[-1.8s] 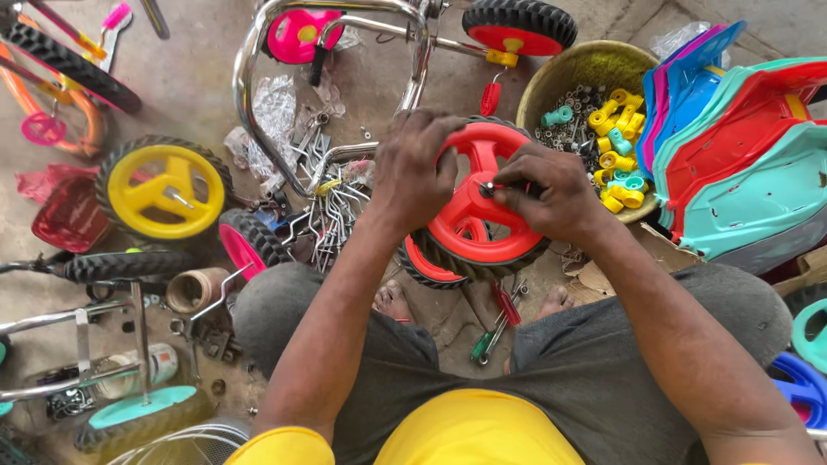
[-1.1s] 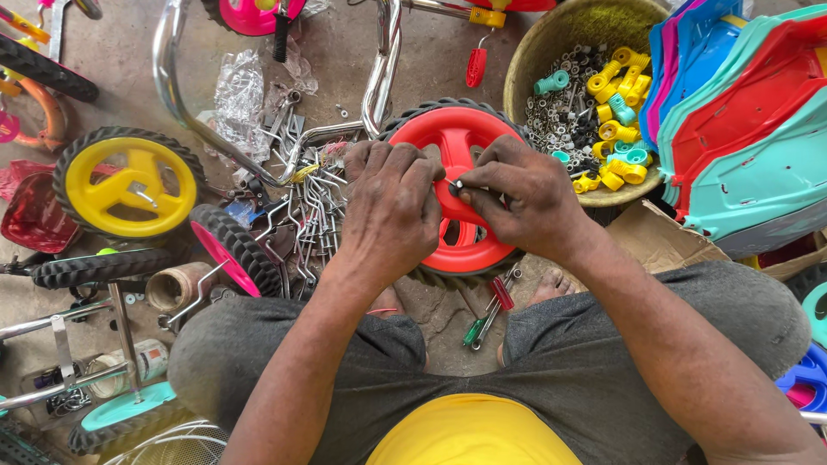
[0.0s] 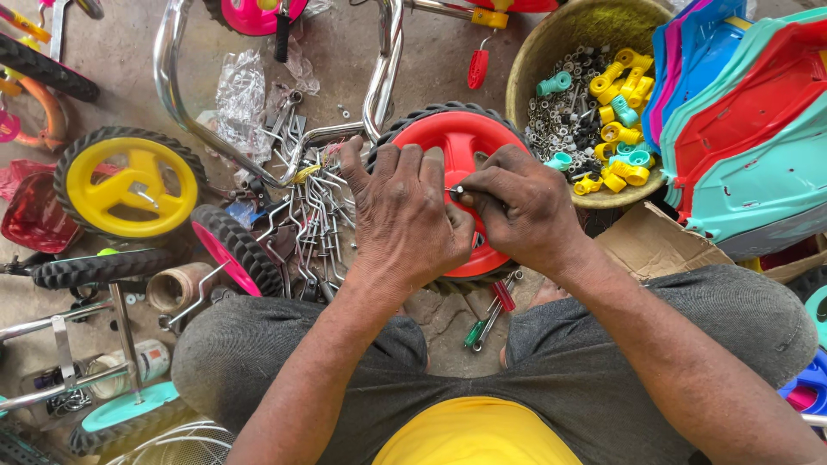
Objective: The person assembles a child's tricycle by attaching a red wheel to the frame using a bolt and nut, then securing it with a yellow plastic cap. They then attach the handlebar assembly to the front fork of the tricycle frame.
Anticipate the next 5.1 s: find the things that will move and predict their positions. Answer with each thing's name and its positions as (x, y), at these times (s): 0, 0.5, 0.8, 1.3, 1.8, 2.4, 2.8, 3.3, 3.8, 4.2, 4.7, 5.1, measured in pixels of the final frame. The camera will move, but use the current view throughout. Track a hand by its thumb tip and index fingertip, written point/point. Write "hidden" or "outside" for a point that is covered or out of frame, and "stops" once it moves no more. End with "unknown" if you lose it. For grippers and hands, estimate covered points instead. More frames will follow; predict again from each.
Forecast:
red wheel with black tire: (455, 191) (451, 181) (459, 190) (458, 193) (459, 199) (454, 203) (459, 203) (467, 201) (468, 200) (462, 210) (463, 204) (460, 197)
left hand: (454, 209)/(435, 166) (459, 207)/(437, 177) (434, 208)/(438, 181) (399, 196)/(393, 171) (401, 193)/(395, 173) (391, 189)/(391, 169) (403, 186)/(389, 144) (422, 184)/(404, 135) (413, 174)/(400, 130) (401, 179)/(386, 144) (400, 176)/(382, 146) (398, 170)/(382, 142)
right hand: (475, 195)/(468, 183) (472, 187)/(469, 176) (472, 189)/(475, 174) (441, 195)/(478, 189) (454, 194)/(482, 167) (485, 200)/(455, 177) (502, 178)/(437, 180) (489, 190)/(445, 188) (488, 206)/(472, 184) (490, 214)/(469, 189) (474, 207)/(480, 182) (465, 184)/(490, 181)

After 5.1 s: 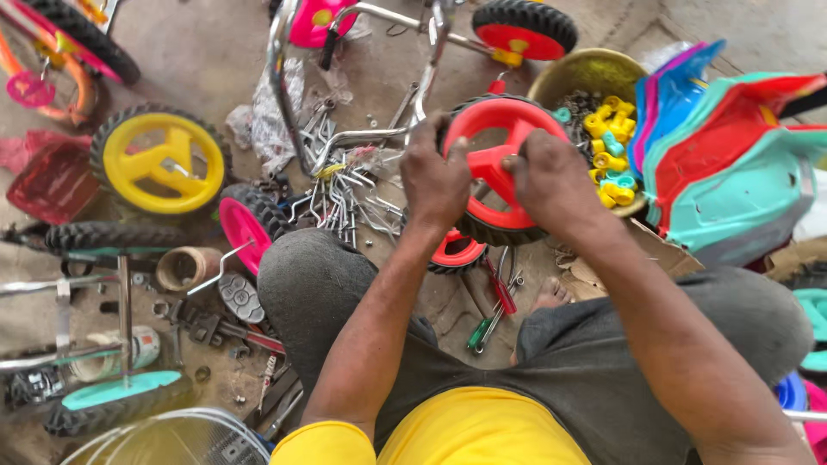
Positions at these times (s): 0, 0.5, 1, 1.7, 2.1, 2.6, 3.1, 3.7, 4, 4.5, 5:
red wheel with black tire: (504, 168) (505, 152) (506, 153) (506, 147) (526, 171) stops
torn brown cardboard sheet: (640, 258) (640, 258) (640, 258) (640, 258) (640, 258) (640, 258) (656, 337) (605, 286) (622, 293) (641, 295) (666, 304)
left hand: (459, 140)/(448, 118) (459, 128)/(447, 110) (456, 128)/(442, 111) (456, 128)/(439, 111) (562, 127)/(557, 94) outside (720, 333)/(724, 324) (649, 377)/(640, 373) (664, 383)/(657, 375) (680, 379)/(673, 371) (696, 376)/(685, 366)
right hand: (508, 158)/(527, 159) (496, 144)/(527, 139) (499, 144)/(527, 141) (506, 149)/(525, 150) (712, 160)/(729, 157) outside (623, 383)/(649, 387) (617, 438)/(627, 443) (619, 410)/(643, 402) (615, 406)/(644, 391) (617, 406)/(636, 399)

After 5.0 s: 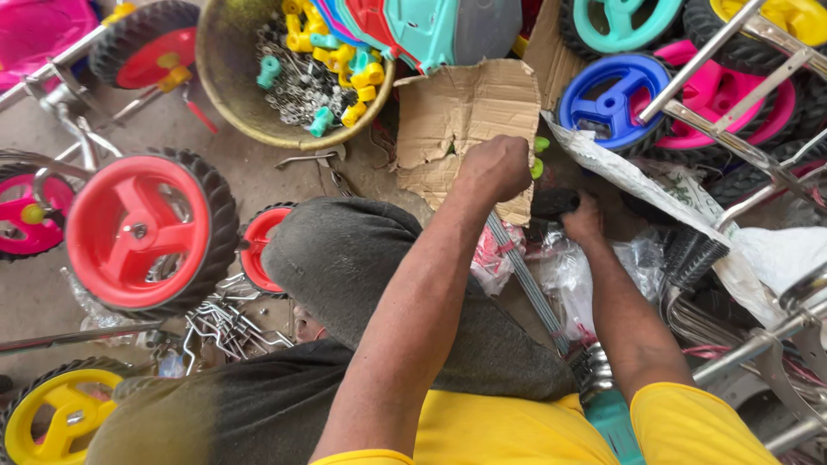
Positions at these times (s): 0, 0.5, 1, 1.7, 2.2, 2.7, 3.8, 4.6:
red wheel with black tire: (149, 232) (149, 232) (149, 232) (149, 232) (149, 232) (149, 232) (143, 217) (145, 212)
yellow plastic cap: hidden hidden hidden hidden (558, 162) (312, 160) (103, 217) (105, 216)
yellow plastic cap: hidden (581, 200) (579, 194) (574, 200) (570, 204) (562, 104) hidden hidden
metal pliers: hidden hidden hidden hidden hidden hidden (391, 209) (346, 165)
torn brown cardboard sheet: (465, 129) (460, 131) (448, 113) stops
left hand: (524, 169)/(516, 165) (552, 168)/(539, 153) (453, 134)/(436, 93) (469, 190)/(467, 173) (569, 181)/(557, 141) (336, 177)/(292, 132) (137, 214)/(98, 204) (150, 216)/(108, 216)
right hand: (563, 214)/(573, 190) (572, 194)/(583, 189) (547, 150)/(556, 138) (270, 157)/(262, 135) (577, 170)/(570, 150) (529, 118)/(542, 76) (370, 182)/(374, 168) (332, 157)/(335, 154)

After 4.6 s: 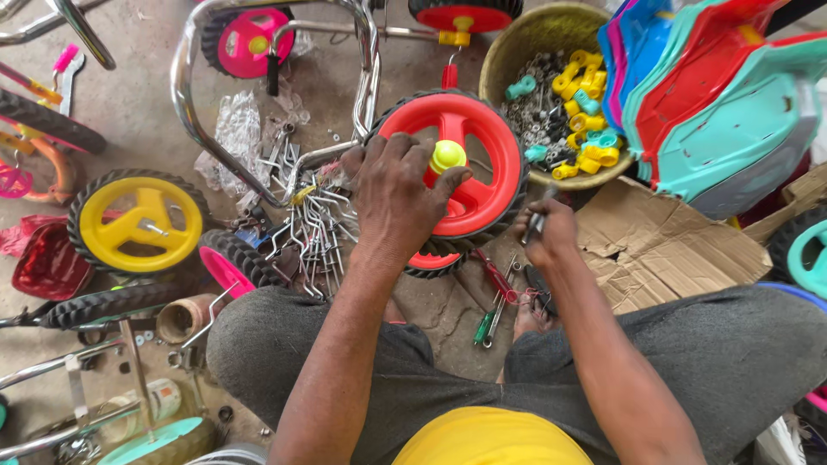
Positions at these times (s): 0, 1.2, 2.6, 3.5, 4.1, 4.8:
chrome tricycle frame: (367, 84) (367, 84) (367, 84) (379, 88) (361, 41) (346, 37)
red wheel with black tire: (448, 164) (452, 177) (451, 172) (454, 166) (430, 113) (421, 109)
red wheel with black tire: (434, 258) (434, 258) (434, 258) (434, 258) (453, 246) (423, 231)
yellow plastic cap: (448, 156) (446, 172) (446, 172) (456, 157) (426, 95) (411, 95)
metal pliers: (538, 220) (472, 168) (477, 154) (533, 224) (519, 226) (502, 229)
left hand: (466, 178)/(433, 149) (387, 174)/(385, 141) (393, 167)/(393, 142) (456, 218)/(447, 193) (456, 183)/(441, 173) (351, 181)/(361, 192)
right hand: (534, 205)/(536, 204) (533, 197)/(499, 150) (515, 193)/(504, 149) (535, 230)/(534, 225) (474, 223)/(476, 182) (412, 182)/(409, 178)

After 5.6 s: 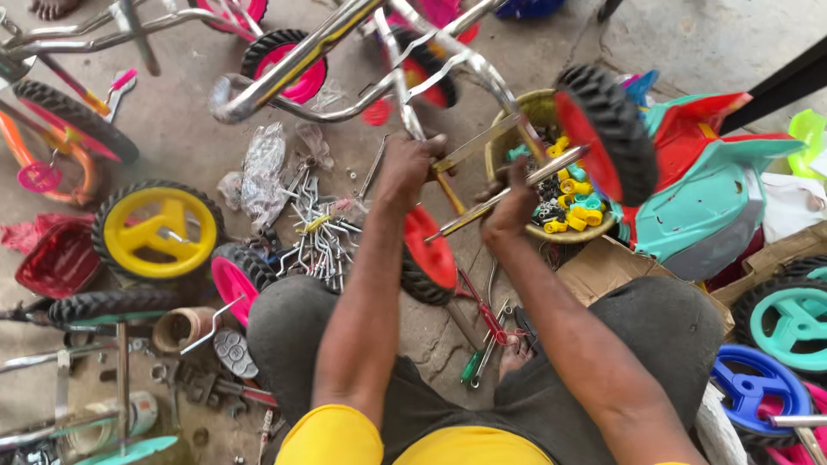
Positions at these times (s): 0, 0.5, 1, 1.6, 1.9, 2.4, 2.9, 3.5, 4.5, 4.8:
chrome tricycle frame: (420, 84) (468, 137) (485, 166) (481, 139) (481, 139) (481, 139) (481, 139) (481, 139) hidden hidden
red wheel with black tire: (605, 134) (450, 258) (430, 259) (437, 256) stops
red wheel with black tire: (426, 253) (316, 178) (364, 183) (402, 174) (402, 174) (392, 180) (395, 178) (396, 180) hidden hidden
yellow plastic cap: (546, 273) (546, 273) (535, 274) (520, 277) (512, 279) (390, 165) (379, 166) (383, 170) (401, 171) (401, 171)
left hand: (440, 144)/(436, 150) (448, 136)/(435, 147) (479, 171)/(464, 172) (494, 224)/(500, 209) (351, 154)/(339, 146) (358, 169)/(333, 159) (354, 170)/(336, 164) (353, 166)/(344, 167) unknown
right hand: (521, 163)/(503, 181) (412, 234)/(398, 259) (498, 289)/(496, 283) (529, 278)/(535, 270) (510, 273)/(520, 262) (397, 179)/(392, 154) (388, 175)/(378, 155) (384, 177)/(380, 162) (490, 285)/(510, 281) (502, 274)/(511, 271)

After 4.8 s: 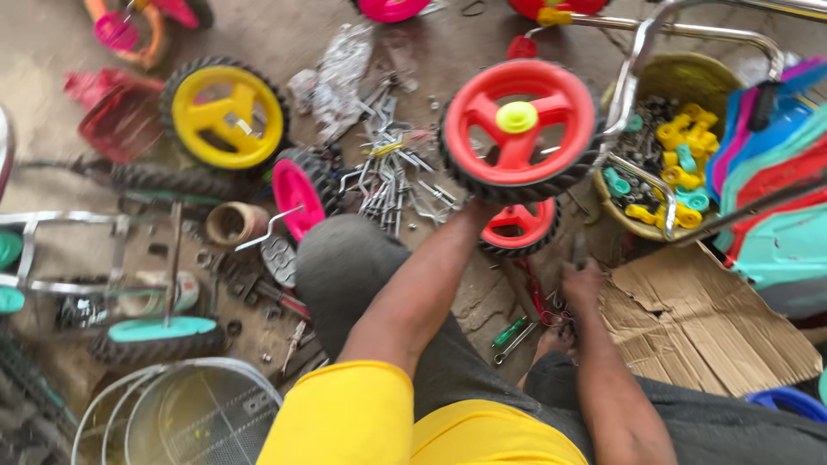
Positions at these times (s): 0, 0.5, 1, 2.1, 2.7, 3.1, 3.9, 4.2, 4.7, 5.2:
chrome tricycle frame: hidden hidden hidden hidden hidden hidden (624, 80) (629, 85) (635, 32) outside
red wheel with black tire: (518, 225) (518, 225) (518, 225) (518, 225) (518, 225) (518, 225) (547, 226) (541, 223) (560, 194) (344, 85)
red wheel with black tire: hidden hidden hidden hidden hidden hidden (504, 139) (469, 130) (432, 111) (58, 254)
yellow plastic cap: (517, 118) (517, 118) (517, 118) (517, 118) (517, 118) (517, 118) (526, 127) (466, 118) (397, 122) (122, 187)
metal pliers: (579, 252) (664, 202) (594, 116) (619, 74) (650, 185) (584, 266) (565, 266) stops
right hand: (564, 263)/(574, 262) (632, 223)/(681, 159) (636, 136)/(596, 108) (632, 154)/(609, 93) (640, 222)/(661, 183) (584, 271)/(595, 274) (788, 141)/(759, 165) (749, 136)/(747, 179) (672, 98)/(690, 119) (121, 159)/(121, 160)

